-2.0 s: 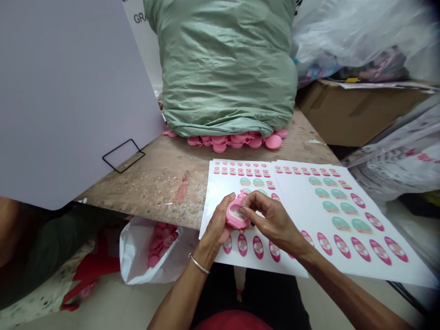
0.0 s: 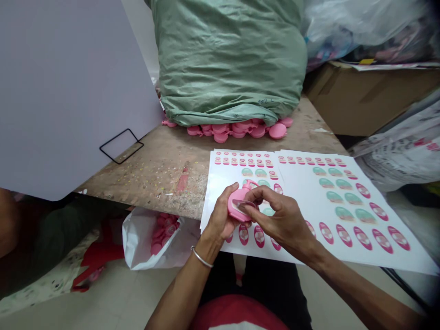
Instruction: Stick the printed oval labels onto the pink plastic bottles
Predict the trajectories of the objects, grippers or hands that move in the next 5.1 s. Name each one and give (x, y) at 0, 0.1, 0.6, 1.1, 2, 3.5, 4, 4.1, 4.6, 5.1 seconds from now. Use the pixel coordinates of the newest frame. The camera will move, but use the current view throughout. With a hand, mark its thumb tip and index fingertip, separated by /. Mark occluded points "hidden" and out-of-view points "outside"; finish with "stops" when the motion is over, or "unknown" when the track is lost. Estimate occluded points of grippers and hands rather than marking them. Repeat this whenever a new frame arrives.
pink plastic bottle: (240, 204) (240, 204) (238, 202) (238, 198) (233, 194) hidden (177, 185) stops
pink plastic bottle: hidden hidden hidden hidden hidden (242, 164) (244, 169) (247, 167) (200, 203) (191, 203)
pink plastic bottle: hidden hidden hidden hidden hidden (238, 145) (257, 148) stops
white sheet of printed labels: (253, 209) (253, 209) (253, 209) (253, 209) (253, 209) (253, 209) (253, 209) (253, 209) (253, 209) (252, 194)
small black blade tool: hidden hidden hidden hidden (253, 210) hidden (259, 170) (261, 172) (267, 194) (271, 242)
round pink printed label: (242, 205) (241, 205) (238, 203) (237, 197) (233, 193) hidden (176, 184) stops
left hand: (238, 183)/(250, 191) (237, 182)/(246, 189) (229, 179)/(248, 189) (249, 199)/(249, 190) (244, 200)/(241, 187) unknown
right hand: (244, 203)/(248, 205) (244, 204)/(247, 206) (244, 209)/(242, 204) (257, 199)/(245, 192) (263, 179)/(257, 182) (236, 128)/(236, 127) (255, 168)/(258, 167) (256, 174)/(259, 176) (257, 220)/(254, 194) (279, 233)/(273, 238)

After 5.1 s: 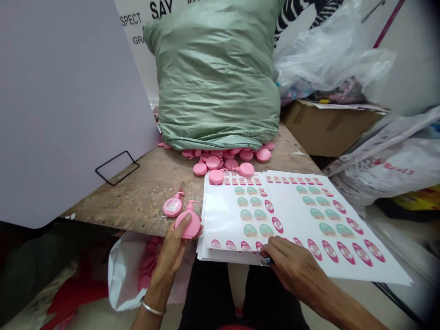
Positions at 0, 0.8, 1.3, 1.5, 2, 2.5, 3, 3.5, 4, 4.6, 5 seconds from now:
pink plastic bottle: (188, 225) (239, 187) (240, 184) (228, 197) (208, 223) (216, 226) (217, 225) (215, 224) (224, 226) stops
white sheet of printed labels: (246, 214) (303, 224) (340, 224) (335, 225) (315, 218) stops
small black blade tool: (266, 261) (384, 306) (385, 287) (379, 291) (351, 252) (247, 215) (245, 217) (260, 213) (244, 222) stops
round pink printed label: hidden hidden hidden hidden hidden hidden (231, 218) (237, 209) (224, 224) stops
left hand: (194, 215)/(193, 213) (247, 179)/(244, 181) (249, 177)/(245, 178) (237, 190)/(235, 190) (216, 215)/(216, 214) (221, 215)/(220, 214) (219, 213)/(220, 213) (214, 214)/(217, 212) (211, 214)/(223, 211) stops
right hand: (272, 251)/(268, 257) (413, 299)/(375, 286) (416, 286)/(383, 276) (403, 286)/(364, 271) (349, 252)/(345, 249) (245, 214)/(245, 215) (240, 216)/(243, 220) (246, 211)/(246, 208) (236, 221)/(230, 216) stops

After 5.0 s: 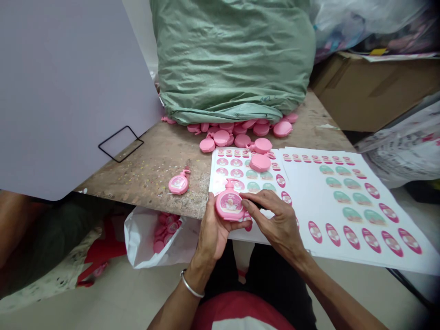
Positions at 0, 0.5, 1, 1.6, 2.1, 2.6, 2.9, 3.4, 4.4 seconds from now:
pink plastic bottle: (230, 205) (231, 206) (189, 178) (178, 169) stops
pink plastic bottle: (260, 162) (260, 162) (260, 160) (234, 178) (209, 181) (217, 178) (216, 177) (227, 184) (230, 187)
small black blade tool: (253, 203) (264, 186) (268, 159) (249, 180) (235, 192) (236, 195) (234, 198) (249, 181) (254, 185)
round pink printed label: (231, 204) (231, 205) (206, 187) (178, 167) stops
round pink printed label: hidden hidden (221, 197) (221, 197) (221, 197) (221, 197) (220, 197) (227, 182) (231, 185)
left hand: (214, 193)/(232, 190) (241, 207)/(238, 197) (192, 177)/(186, 173) (234, 176)/(236, 178) (212, 173)/(213, 174) (222, 171)/(222, 170) (221, 171)/(221, 170) (215, 167)/(232, 170) (220, 168)/(238, 171)
right hand: (245, 202)/(239, 196) (242, 200)/(250, 176) (258, 163)/(271, 159) (227, 187)/(234, 166) (234, 192)/(232, 192) (233, 195)/(234, 197) (226, 198)/(232, 199) (239, 180)/(235, 174) (243, 184)/(239, 179)

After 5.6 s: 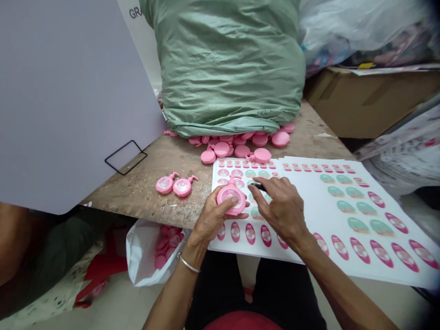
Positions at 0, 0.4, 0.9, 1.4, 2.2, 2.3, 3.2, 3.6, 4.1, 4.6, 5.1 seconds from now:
pink plastic bottle: (231, 200) (207, 203) (190, 186) stops
pink plastic bottle: (262, 156) (262, 156) (256, 158) (217, 194) (222, 195) (221, 195) (234, 202) (234, 202) (235, 201) (223, 219) (189, 197)
small black blade tool: (259, 186) (269, 171) (265, 155) (254, 188) (253, 192) (256, 193) (258, 196) (257, 196) (257, 194) (246, 180) (240, 190)
round pink printed label: (231, 199) (207, 201) (199, 193) (190, 184) stops
round pink printed label: (238, 195) (238, 195) (238, 195) (238, 195) (241, 194) (240, 196) (235, 201) (234, 201) (235, 200) (223, 217) (200, 205)
left hand: (239, 197)/(236, 186) (212, 197)/(212, 194) (209, 183)/(208, 178) (222, 187)/(217, 184) (229, 188)/(224, 185) (227, 187)/(222, 184) (219, 182)/(241, 188) (217, 181)/(238, 184) (225, 182)/(240, 186) (233, 215)/(231, 209) (188, 188)/(184, 185)
right hand: (248, 189)/(250, 179) (252, 174)/(258, 165) (246, 164)/(258, 154) (251, 185)/(251, 187) (245, 193)/(252, 195) (247, 191)/(254, 193) (245, 196)/(240, 192) (244, 196)/(241, 192) (244, 195)/(241, 192) (232, 193)/(238, 174) (215, 153)/(222, 146)

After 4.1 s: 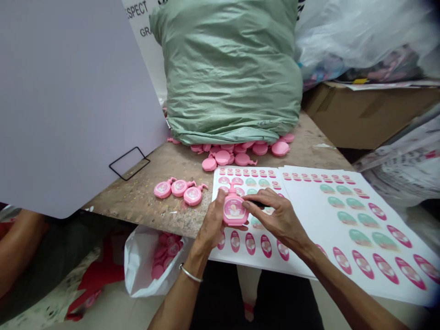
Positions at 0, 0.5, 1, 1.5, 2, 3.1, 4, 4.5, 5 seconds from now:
pink plastic bottle: (234, 210) (223, 228) (190, 205) (185, 204) stops
pink plastic bottle: (222, 158) (222, 158) (219, 158) (211, 200) (211, 229) (217, 223) (231, 226) stops
small black blade tool: (256, 204) (245, 189) (240, 199) (233, 209) (237, 197) (238, 186) (255, 218) stops
round pink printed label: (234, 209) (223, 226) (200, 212) (185, 203) stops
round pink printed label: hidden (222, 202) (222, 202) (222, 202) (222, 202) (224, 186) (232, 225) stops
left hand: (225, 191)/(240, 195) (233, 224)/(231, 218) (189, 196)/(185, 192) (211, 188)/(216, 185) (214, 220)/(215, 214) (223, 212)/(221, 207) (218, 200)/(237, 206) (217, 199)/(237, 206) (215, 198)/(237, 207)
right hand: (243, 204)/(240, 201) (232, 201)/(238, 183) (216, 161)/(223, 155) (222, 191)/(225, 207) (235, 197)/(235, 198) (231, 183)/(237, 192) (241, 219)/(235, 215) stops

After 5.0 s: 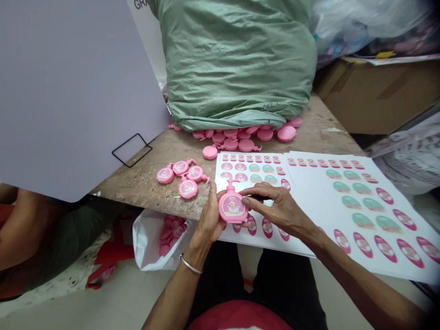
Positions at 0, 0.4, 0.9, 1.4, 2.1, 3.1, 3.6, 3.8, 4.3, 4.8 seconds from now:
pink plastic bottle: (195, 173) (195, 173) (195, 173) (195, 173) (182, 180) hidden hidden hidden hidden hidden
pink plastic bottle: (188, 189) (188, 189) (188, 189) (188, 189) (176, 199) hidden hidden hidden hidden hidden
pink plastic bottle: (232, 207) (233, 206) (233, 201) (218, 197) hidden hidden hidden hidden hidden hidden
pink plastic bottle: (210, 152) (210, 152) (210, 152) (210, 152) (210, 152) (210, 152) (206, 155) (202, 191) (231, 180) (230, 181)
small black blade tool: (256, 198) (256, 196) (255, 192) (245, 170) (178, 181) (195, 170) (209, 152) (209, 190) (254, 171) (253, 176)
round pink printed label: (188, 188) (188, 188) (188, 188) (188, 188) (177, 198) hidden hidden hidden hidden hidden
round pink printed label: (233, 206) (234, 205) (233, 200) (218, 197) hidden hidden hidden hidden hidden hidden
left hand: (217, 181)/(239, 190) (215, 180)/(240, 190) (239, 193)/(241, 191) (219, 185)/(218, 187) (169, 164)/(172, 168) (160, 180)/(156, 172) (155, 225)/(148, 218) (189, 190)/(197, 185) (237, 170)/(234, 170) (236, 170)/(233, 171)
right hand: (243, 198)/(237, 197) (243, 198)/(239, 197) (244, 195)/(248, 188) (230, 175)/(238, 163) (180, 181)/(177, 175) (193, 169)/(192, 171) (204, 160)/(208, 149) (202, 201)/(202, 182) (254, 169)/(253, 173) (252, 173)/(251, 176)

